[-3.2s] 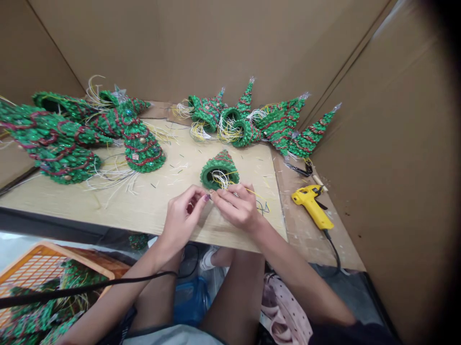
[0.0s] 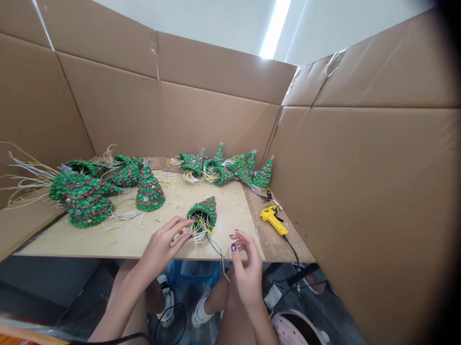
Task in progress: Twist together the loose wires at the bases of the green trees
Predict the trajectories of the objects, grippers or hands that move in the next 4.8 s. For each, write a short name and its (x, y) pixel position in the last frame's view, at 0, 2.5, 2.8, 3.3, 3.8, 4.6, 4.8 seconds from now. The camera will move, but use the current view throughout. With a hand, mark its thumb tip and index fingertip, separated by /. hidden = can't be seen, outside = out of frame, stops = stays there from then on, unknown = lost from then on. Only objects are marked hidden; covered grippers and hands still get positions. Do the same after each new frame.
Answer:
left hand: (188, 234)/(193, 220) (164, 270)/(166, 273) (178, 241)/(179, 227) (188, 247)/(194, 247) (189, 245)/(193, 242) (188, 247)/(186, 255) (188, 248)/(185, 256)
right hand: (236, 248)/(237, 234) (236, 274)/(231, 277) (211, 243)/(202, 231) (191, 243)/(180, 254) (194, 239)/(192, 235) (191, 241)/(190, 243) (190, 241)/(190, 244)

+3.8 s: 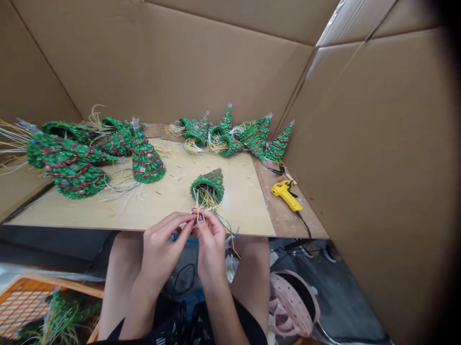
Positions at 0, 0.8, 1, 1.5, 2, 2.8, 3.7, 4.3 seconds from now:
left hand: (193, 222)/(198, 219) (192, 224)/(190, 232) (192, 225)/(190, 233) (191, 223)/(190, 229) (190, 225)/(187, 234) (174, 216)/(170, 230) (188, 232)/(195, 228) (185, 230)/(190, 229)
right hand: (199, 215)/(196, 211) (195, 217)/(194, 219) (194, 218)/(194, 220) (195, 219)/(194, 220) (193, 219)/(194, 221) (212, 215)/(214, 215) (194, 221)/(192, 218) (197, 221)/(199, 220)

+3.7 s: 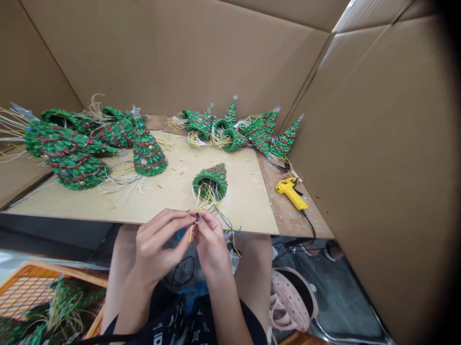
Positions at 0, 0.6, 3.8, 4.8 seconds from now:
left hand: (189, 227)/(197, 224) (186, 225)/(192, 225) (152, 197)/(168, 190) (215, 240)/(220, 226)
right hand: (196, 217)/(194, 213) (199, 217)/(201, 216) (345, 276)/(315, 249) (222, 227)/(219, 223)

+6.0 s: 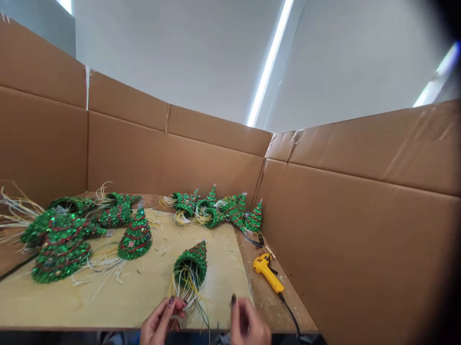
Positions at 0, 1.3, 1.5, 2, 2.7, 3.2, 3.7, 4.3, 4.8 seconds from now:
left hand: (176, 300)/(180, 305) (197, 312)/(196, 318) (188, 303)/(185, 311) (189, 302)/(187, 318) (192, 304)/(194, 322) (187, 307)/(188, 306) (186, 301)/(188, 305) outside (226, 328)/(234, 327)
right hand: (232, 293)/(227, 304) (201, 331)/(198, 335) outside (236, 298)/(232, 288) (195, 311)/(187, 318) (194, 330)/(188, 339) (226, 298)/(222, 289) (250, 214)/(251, 207) (231, 219)/(231, 213)

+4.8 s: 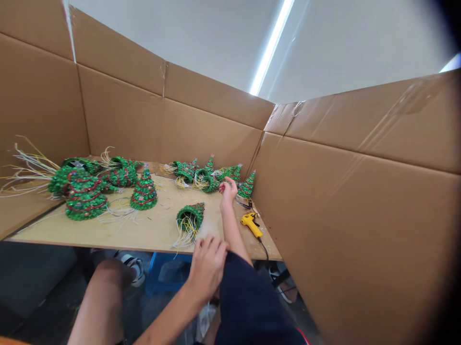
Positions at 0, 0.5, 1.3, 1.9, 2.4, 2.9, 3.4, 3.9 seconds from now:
left hand: (218, 248)/(223, 248) (161, 155)/(166, 159) (180, 158)/(185, 160) (197, 164)/(199, 165) (185, 253)/(185, 258) (191, 278)/(194, 284) (196, 266)/(195, 267) (197, 264)/(193, 268)
right hand: (226, 183)/(226, 178) (131, 297)/(139, 250) (167, 254)/(169, 224) (184, 222)/(190, 211) (234, 247)/(234, 244) (208, 271)/(199, 282) (196, 272)/(193, 277) (196, 273)/(194, 281)

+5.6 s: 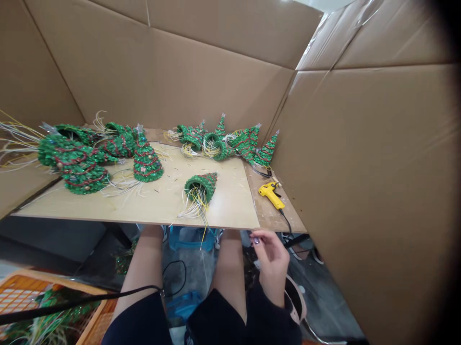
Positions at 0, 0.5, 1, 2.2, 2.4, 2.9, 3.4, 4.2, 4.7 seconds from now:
right hand: (253, 237)/(252, 235) (264, 243)/(265, 227) (247, 234)/(246, 221) (235, 215)/(233, 199) (214, 215)/(209, 207) (203, 220)/(197, 222) (204, 227)/(200, 232) (199, 206)/(197, 197) (194, 208)/(189, 210)

